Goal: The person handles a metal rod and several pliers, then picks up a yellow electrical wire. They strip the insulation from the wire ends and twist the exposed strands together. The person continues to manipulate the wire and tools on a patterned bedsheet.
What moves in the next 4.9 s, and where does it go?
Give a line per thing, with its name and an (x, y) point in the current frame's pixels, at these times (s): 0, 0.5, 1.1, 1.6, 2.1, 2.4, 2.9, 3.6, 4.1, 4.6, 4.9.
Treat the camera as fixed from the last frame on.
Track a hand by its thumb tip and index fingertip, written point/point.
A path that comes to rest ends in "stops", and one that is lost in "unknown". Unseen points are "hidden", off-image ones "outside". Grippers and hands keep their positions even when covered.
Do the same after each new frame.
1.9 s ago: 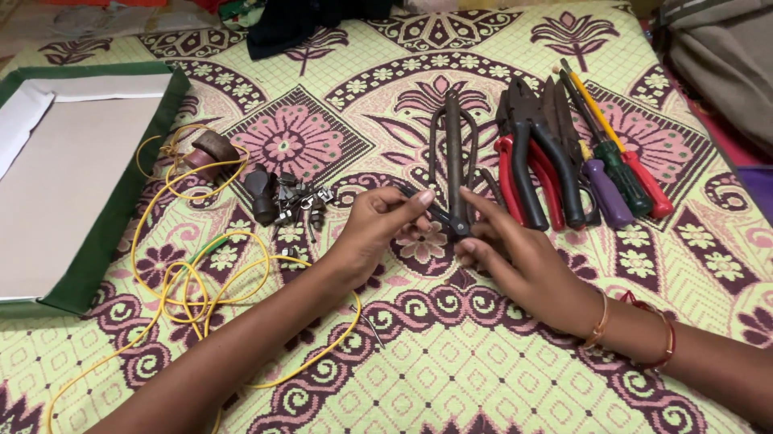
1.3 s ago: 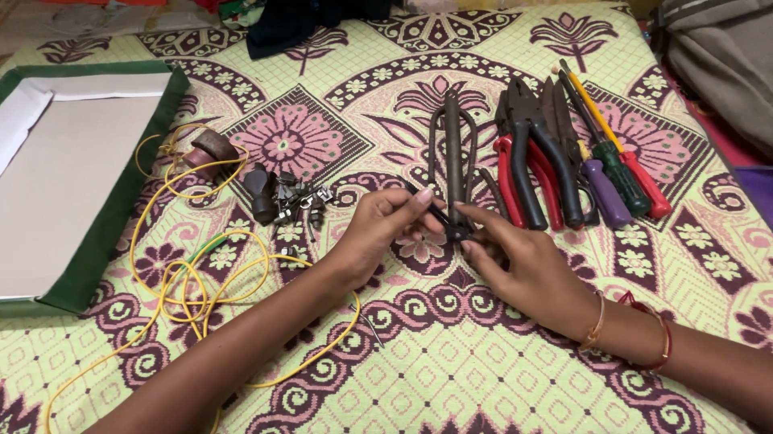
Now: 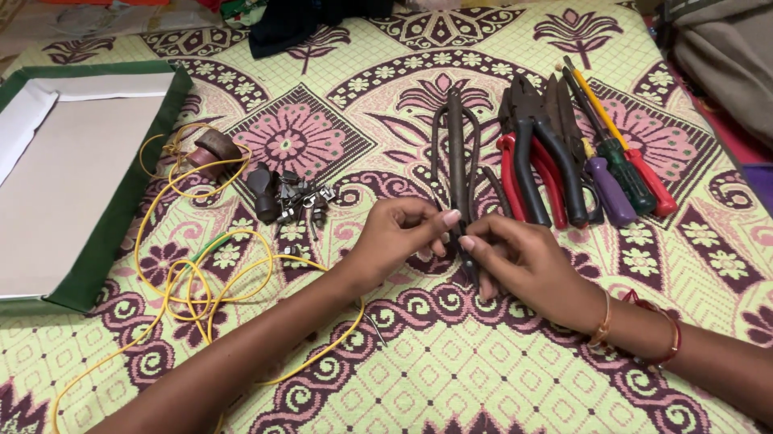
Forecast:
small black wire-stripper pliers: (463, 247) (467, 233) (466, 225) (470, 233) (467, 234) (461, 228) (462, 231) (419, 254) (428, 253) (465, 227) (468, 221)
left hand: (451, 218)/(448, 233) (440, 205)/(432, 226) (431, 196)/(427, 216) (440, 204)/(434, 222) (443, 208)/(438, 224) (437, 202)/(436, 221) (440, 208)/(439, 222) (438, 206)/(438, 216) (432, 195)/(429, 212) (450, 223)/(448, 217) (447, 234)/(461, 209)
right hand: (471, 248)/(464, 248) (489, 227)/(477, 231) (497, 225)/(488, 215) (487, 225)/(464, 194) (479, 231)/(471, 183) (479, 236)/(461, 196) (481, 240)/(453, 210) (457, 263)/(440, 242) (440, 302)/(443, 277) (471, 245)/(461, 212) (484, 234)/(478, 203)

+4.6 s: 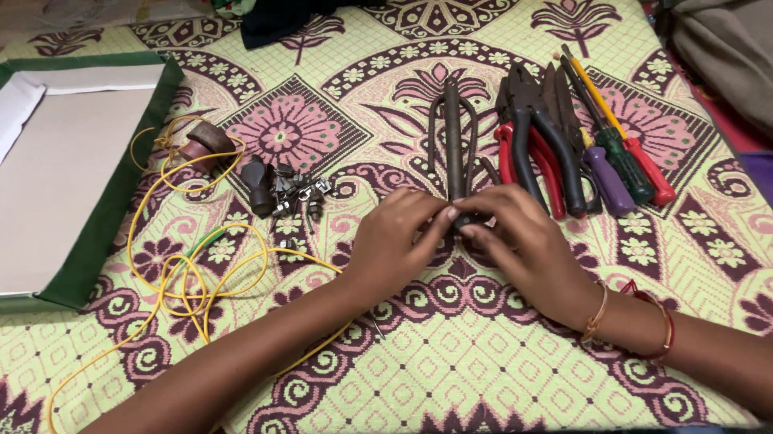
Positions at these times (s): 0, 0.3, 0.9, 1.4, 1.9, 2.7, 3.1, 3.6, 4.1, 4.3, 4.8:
small black wire-stripper pliers: (463, 219) (465, 213) (456, 227) (460, 222) (465, 227) (479, 185) (507, 156) (506, 151) (491, 167) stops
left hand: (447, 216)/(445, 210) (445, 227)/(458, 202) (425, 190)/(455, 231) (451, 209)/(437, 248) (455, 220)/(441, 255) (435, 207)/(440, 195) (451, 170)/(459, 156) (486, 132)/(508, 116) (472, 130)/(489, 121) (464, 132)/(494, 125) (474, 122)/(485, 114)
right hand: (468, 238)/(459, 205) (482, 226)/(475, 196) (488, 239)/(476, 217) (488, 237)/(478, 210) (480, 247)/(477, 221) (524, 192)/(508, 171) (557, 171)/(562, 153) (504, 194)/(519, 187) (500, 225)/(495, 193) (500, 215)/(499, 187) (508, 203)/(510, 182)

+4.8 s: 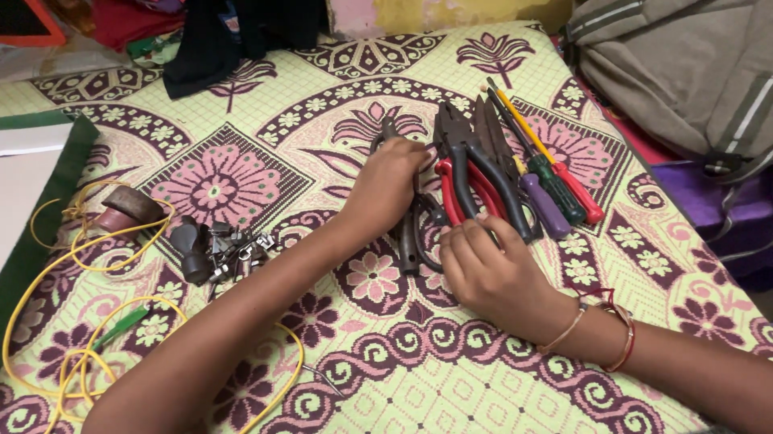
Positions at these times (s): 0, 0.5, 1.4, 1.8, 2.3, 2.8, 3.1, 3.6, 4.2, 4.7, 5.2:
small black wire-stripper pliers: (436, 211) (444, 209) (428, 226) (425, 226) (442, 221) (442, 221) (442, 221) (442, 221) (442, 221) hidden hidden
yellow wire with green connector: (97, 350) (97, 350) (97, 350) (97, 350) (97, 350) (97, 350) (97, 350) (97, 350) (97, 350) (97, 350) (175, 358)
left hand: (415, 167)/(426, 158) (420, 168)/(419, 162) (414, 171)/(417, 167) (414, 171)/(418, 167) (423, 194)/(424, 175) (395, 124)/(375, 113) (411, 144)/(387, 122) (404, 137)/(388, 114) (304, 180)/(307, 166) (260, 211)/(264, 179) (249, 236)/(256, 210)
right hand: (456, 252)/(456, 231) (460, 249)/(462, 230) (450, 274)/(435, 250) (443, 275)/(439, 259) (454, 236)/(466, 173) (577, 105)/(559, 94) (553, 128)/(534, 116) (564, 120)/(574, 91) (484, 342)/(452, 328) (362, 329)/(338, 274) (367, 300)/(325, 271)

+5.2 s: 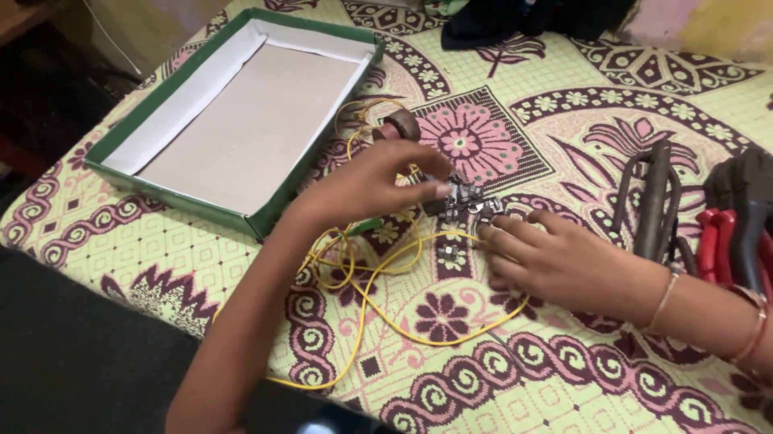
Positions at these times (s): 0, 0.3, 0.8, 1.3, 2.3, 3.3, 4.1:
yellow wire with green connector: (362, 271) (345, 264) (420, 233) (478, 211) (435, 199) (550, 191) (560, 188)
left hand: (450, 194)/(451, 173) (406, 250)/(421, 217) (460, 172)/(451, 197) (537, 128)/(550, 162) (458, 116)/(466, 146) (562, 157)/(549, 116) (524, 183)/(508, 188)
right hand: (509, 287)/(479, 247) (515, 289)/(481, 253) (547, 147)/(551, 107) (466, 298)/(411, 295) (481, 216)/(476, 205) (549, 226)/(569, 219) (537, 224)/(543, 147)

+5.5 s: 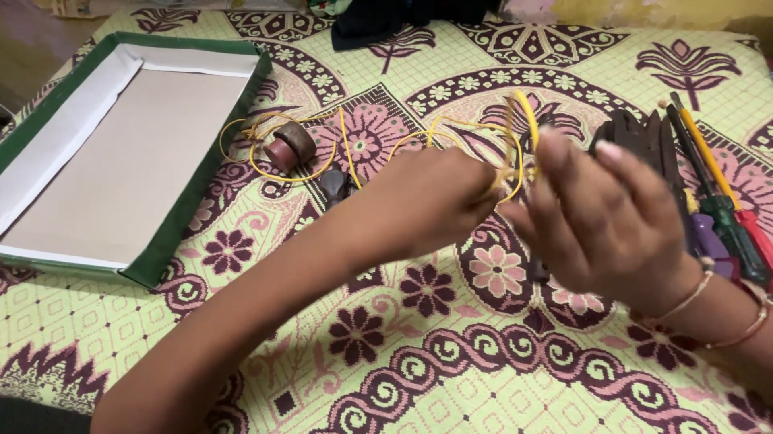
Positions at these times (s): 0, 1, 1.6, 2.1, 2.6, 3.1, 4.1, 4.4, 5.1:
yellow wire with green connector: (507, 175) (491, 186) (417, 209) (429, 221) (458, 154) (461, 214) (480, 200) (481, 201) (495, 205)
left hand: (488, 197)/(470, 204) (501, 199)/(505, 172) (286, 137)/(287, 111) (337, 190)/(346, 168) (327, 138)/(289, 58) (388, 106)/(395, 125) (399, 156)/(409, 167) (406, 163)/(412, 175) (443, 168)/(451, 182)
right hand: (517, 205)/(528, 164) (501, 211)/(479, 188) (427, 214)/(412, 166) (344, 180)/(342, 166) (460, 42)/outside (513, 142)/(521, 82) (467, 273)/(438, 244) (454, 277)/(448, 247) (471, 258)/(464, 193)

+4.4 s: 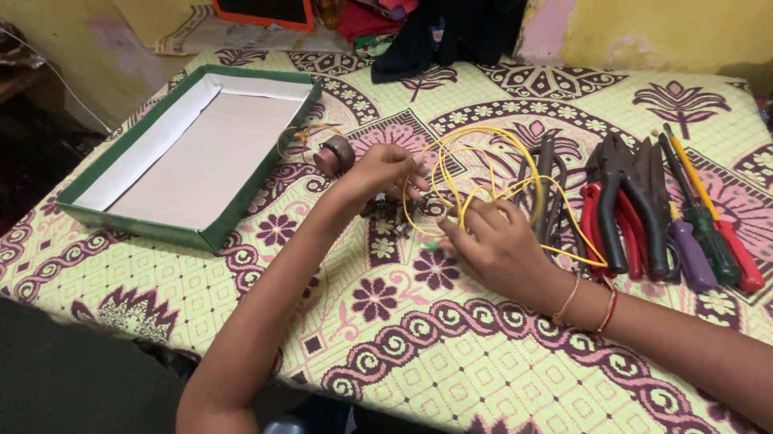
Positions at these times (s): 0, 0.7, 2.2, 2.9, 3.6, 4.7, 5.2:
yellow wire with green connector: (477, 190) (486, 192) (479, 186) (483, 187) (479, 193) (479, 189) (466, 209)
left hand: (417, 160)/(423, 173) (442, 158)/(452, 175) (415, 169)/(418, 162) (417, 174)/(428, 169) (440, 202)/(442, 205) (438, 199)/(440, 187) (452, 201)/(456, 170)
right hand: (449, 248)/(443, 221) (466, 237)/(460, 180) (465, 230)/(451, 189) (466, 226)/(454, 184) (460, 229)/(452, 185) (477, 211)/(456, 185) (474, 199)/(471, 167)

